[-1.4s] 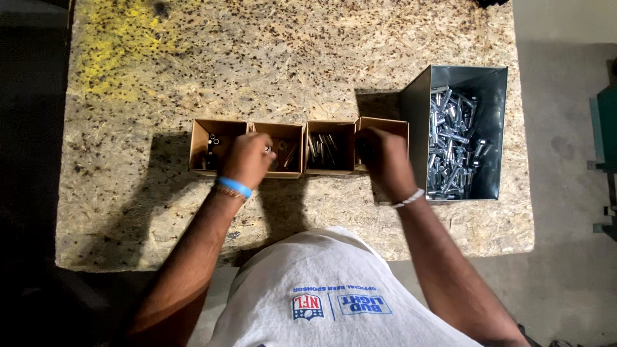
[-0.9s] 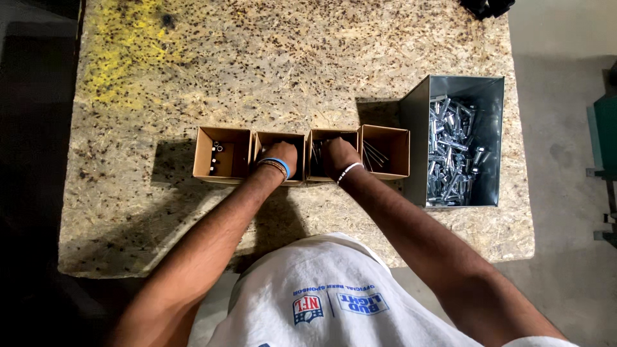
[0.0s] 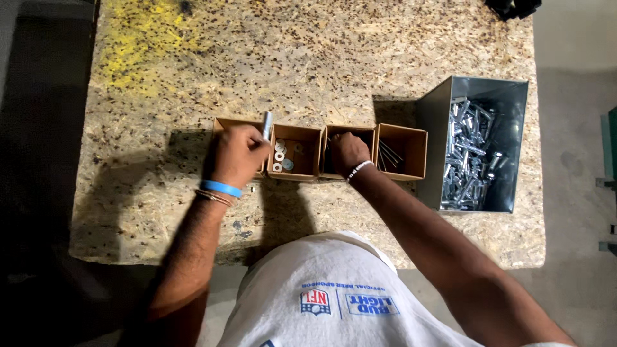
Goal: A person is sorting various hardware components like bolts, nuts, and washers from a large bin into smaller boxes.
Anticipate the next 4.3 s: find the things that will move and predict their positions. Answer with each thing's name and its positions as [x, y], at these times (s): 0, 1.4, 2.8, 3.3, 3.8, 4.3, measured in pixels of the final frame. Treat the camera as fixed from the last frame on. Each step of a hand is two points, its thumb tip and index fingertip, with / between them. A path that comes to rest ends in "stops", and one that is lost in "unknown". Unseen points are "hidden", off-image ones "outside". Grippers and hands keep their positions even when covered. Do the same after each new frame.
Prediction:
silver metal sleeve: [267, 125] [318, 172] [315, 159] [334, 156] hidden hidden
left hand: [268, 145]/[263, 146] [306, 184]/[299, 187] [309, 172]/[308, 177] [335, 175]/[326, 173] [301, 240]/[280, 246] [285, 245]/[270, 252]
right hand: [337, 150]/[339, 152] [409, 156]/[411, 155] [343, 169]/[346, 170] [406, 156]/[408, 156] [399, 170]/[408, 169] [451, 158]/[447, 154]

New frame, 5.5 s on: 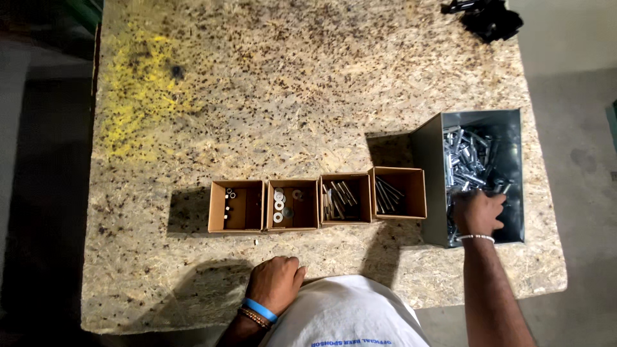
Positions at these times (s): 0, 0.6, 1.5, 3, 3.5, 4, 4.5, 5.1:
silver sleeve anchor bolt: hidden [425, 217] [339, 305] [320, 263] [314, 243] [329, 237] [346, 219] [332, 207]
left hand: [304, 268]/[293, 275] [330, 277]/[330, 259] [327, 316]/[323, 299] [308, 252]/[305, 266] [296, 222]/[302, 217] [316, 210]/[313, 196] [334, 218]/[338, 208] [328, 221]/[334, 211]
right hand: [457, 195]/[468, 201] [446, 239]/[428, 246] [348, 303]/[348, 317] [326, 267]/[328, 280] [317, 242]/[316, 256] [341, 244]/[331, 242] [365, 236]/[359, 226] [418, 196]/[415, 185]

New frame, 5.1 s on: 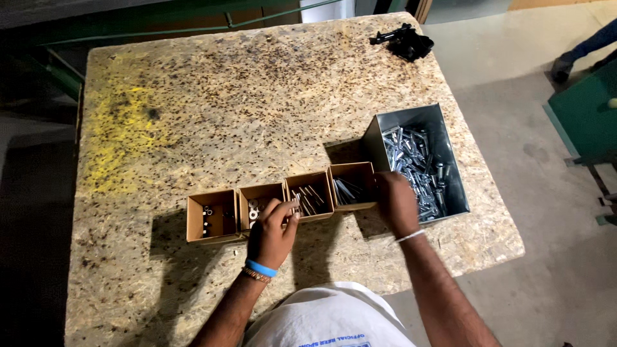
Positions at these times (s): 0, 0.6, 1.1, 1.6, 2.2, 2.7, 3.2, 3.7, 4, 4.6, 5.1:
silver sleeve anchor bolt: hidden hidden [327, 230] [305, 246] [305, 244] [309, 246] [296, 244] [292, 233] [294, 231] [317, 229] [295, 201]
left hand: [294, 215]/[298, 206] [294, 236]/[298, 231] [304, 246]/[313, 225] [297, 257]/[296, 242] [297, 250]/[299, 236] [295, 239]/[290, 250] [288, 233]/[285, 254] [234, 216]/[222, 203] [292, 233]/[291, 220] [307, 225]/[309, 214] [300, 202]/[302, 195]
right hand: [374, 188]/[371, 180] [413, 199]/[417, 189] [332, 238]/[327, 245] [309, 252]/[320, 260] [307, 251]/[305, 254] [301, 252]/[307, 256] [295, 252]/[298, 256] [288, 240]/[289, 247] [283, 240]/[287, 244] [309, 239]/[306, 223] [357, 188]/[355, 181]

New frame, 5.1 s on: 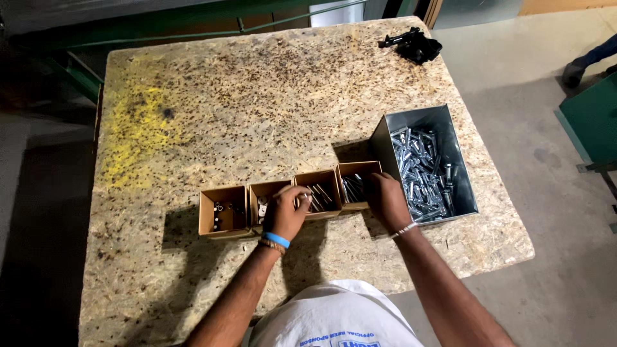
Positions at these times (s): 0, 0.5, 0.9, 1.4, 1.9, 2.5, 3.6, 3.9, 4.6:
silver sleeve anchor bolt: hidden hidden hidden [399, 197] [315, 246] [308, 244] [300, 242] [299, 231] [308, 222]
left hand: [307, 200]/[310, 194] [294, 227]/[297, 227] [296, 231]/[298, 232] [303, 241]/[306, 230] [309, 246]/[306, 249] [297, 242]/[295, 247] [292, 233]/[294, 246] [243, 212]/[237, 216] [287, 212]/[282, 195]
right hand: [364, 188]/[363, 181] [422, 201]/[424, 199] [401, 192]/[419, 197] [416, 207]/[402, 211] [321, 247]/[322, 261] [314, 248]/[317, 256] [304, 247]/[306, 253] [301, 234]/[298, 242] [322, 234]/[311, 230]

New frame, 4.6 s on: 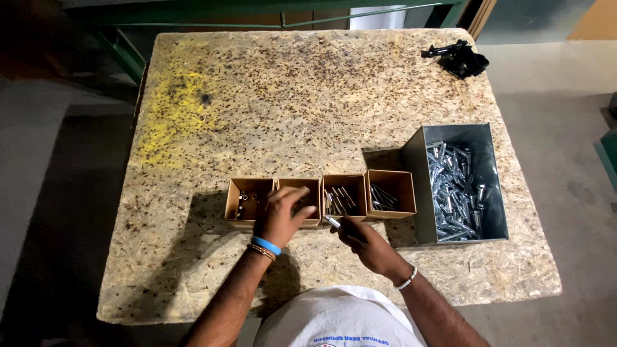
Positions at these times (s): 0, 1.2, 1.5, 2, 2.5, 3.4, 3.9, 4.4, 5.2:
silver sleeve anchor bolt: [333, 222] [332, 198] hidden hidden hidden hidden hidden hidden hidden
silver sleeve anchor bolt: hidden hidden hidden hidden hidden [357, 253] [343, 244] stops
left hand: [311, 209]/[308, 192] [326, 205]/[331, 198] [317, 216]/[322, 215] [328, 232]/[332, 231] [322, 239]/[328, 236] [346, 257]/[349, 254] [345, 254]/[326, 260] [335, 253]/[337, 240] [330, 247]/[333, 236]
right hand: [345, 236]/[335, 230] [394, 200]/[392, 192] [452, 206]/[455, 201] [445, 233]/[436, 219] [464, 222]/[460, 216] [358, 257]/[364, 269] [347, 251]/[350, 262] [345, 251]/[345, 259] [337, 248]/[344, 258]

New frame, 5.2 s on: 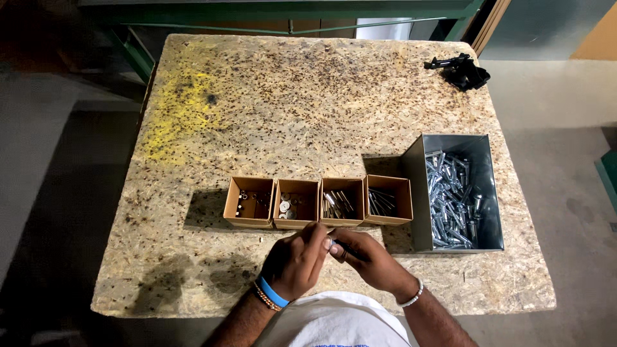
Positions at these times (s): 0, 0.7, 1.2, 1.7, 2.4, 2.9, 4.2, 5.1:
silver sleeve anchor bolt: [335, 245] [322, 227] [336, 227] [343, 202] hidden hidden hidden hidden
left hand: [324, 246]/[327, 235] [328, 236]/[327, 219] [325, 211]/[319, 205] [331, 201]/[332, 195] [332, 221]/[337, 211] [335, 236]/[340, 229] [343, 262]/[347, 251] [341, 268]/[320, 273]
right hand: [331, 247]/[337, 258] [324, 239]/[317, 222] [340, 237]/[335, 224] [378, 230]/[375, 229] [436, 207]/[433, 195] [462, 236]/[453, 233] [355, 255]/[350, 267] [346, 258]/[340, 267]

